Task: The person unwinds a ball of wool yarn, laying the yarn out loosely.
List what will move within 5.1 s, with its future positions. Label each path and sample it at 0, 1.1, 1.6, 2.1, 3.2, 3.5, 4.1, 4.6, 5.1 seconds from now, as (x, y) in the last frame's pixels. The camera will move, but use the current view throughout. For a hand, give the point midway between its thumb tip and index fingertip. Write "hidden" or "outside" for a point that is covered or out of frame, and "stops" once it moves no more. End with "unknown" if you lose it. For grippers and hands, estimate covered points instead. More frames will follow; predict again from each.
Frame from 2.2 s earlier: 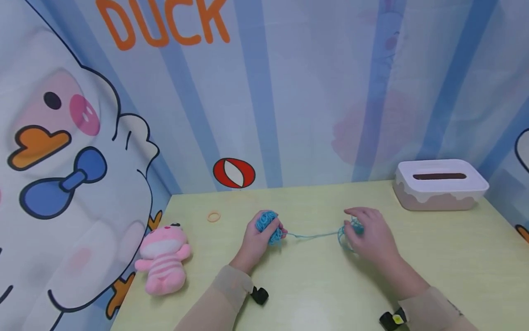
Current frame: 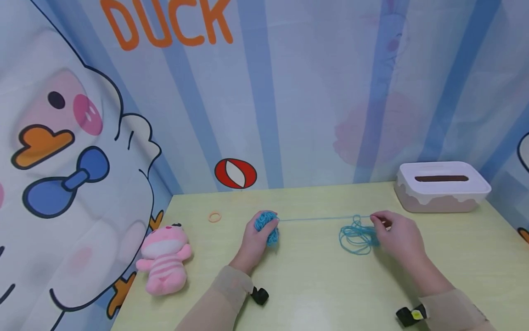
right hand: (362, 213) (323, 218) (293, 222) (297, 222) (366, 218) (364, 225) (332, 215) (287, 226) (306, 219)

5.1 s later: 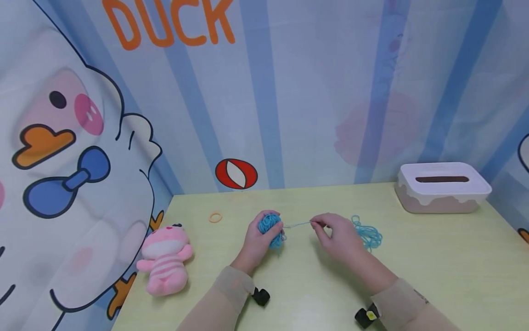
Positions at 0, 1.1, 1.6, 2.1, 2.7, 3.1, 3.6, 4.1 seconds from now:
right hand: (307, 220) (362, 214) (364, 224) (337, 215) (285, 225) (304, 218) (336, 213) (361, 214)

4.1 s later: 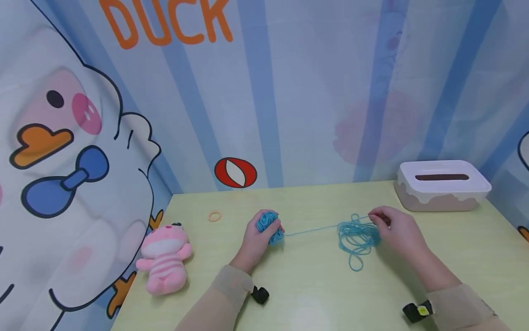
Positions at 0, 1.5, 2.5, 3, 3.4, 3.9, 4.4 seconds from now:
right hand: (361, 212) (289, 221) (334, 214) (360, 213) (369, 217) (358, 213) (293, 217)

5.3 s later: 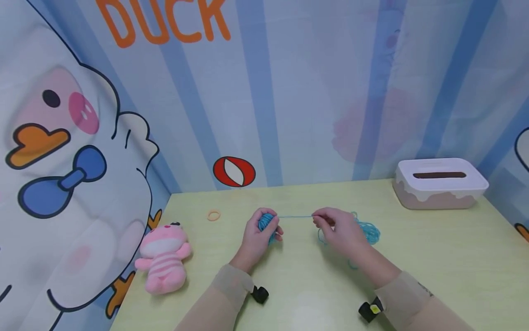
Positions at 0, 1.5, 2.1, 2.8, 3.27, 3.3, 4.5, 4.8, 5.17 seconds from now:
right hand: (309, 214) (364, 218) (340, 240) (322, 211) (281, 219) (281, 220) (356, 205) (363, 210) (353, 210)

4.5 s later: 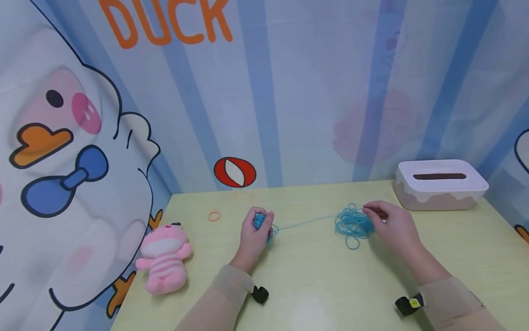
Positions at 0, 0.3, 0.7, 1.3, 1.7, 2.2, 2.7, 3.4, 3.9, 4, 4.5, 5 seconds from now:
right hand: (356, 205) (364, 211) (353, 211) (289, 218) (284, 223) (313, 208) (342, 200) (363, 209) (348, 201) (333, 202) (277, 210) (292, 213)

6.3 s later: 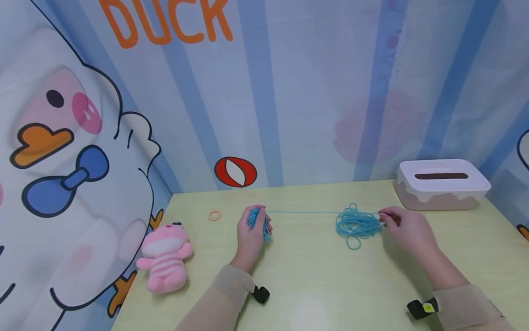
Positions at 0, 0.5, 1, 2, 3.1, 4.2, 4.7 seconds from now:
blue yarn ball: (259, 222) (261, 221) (264, 223) (262, 223) (260, 221) (269, 224) (271, 225)
left hand: (264, 205) (268, 206) (272, 207) (270, 207) (266, 208) (275, 208) (274, 213)
right hand: (370, 211) (364, 214) (312, 206) (305, 210) (363, 215) (282, 218) (299, 214)

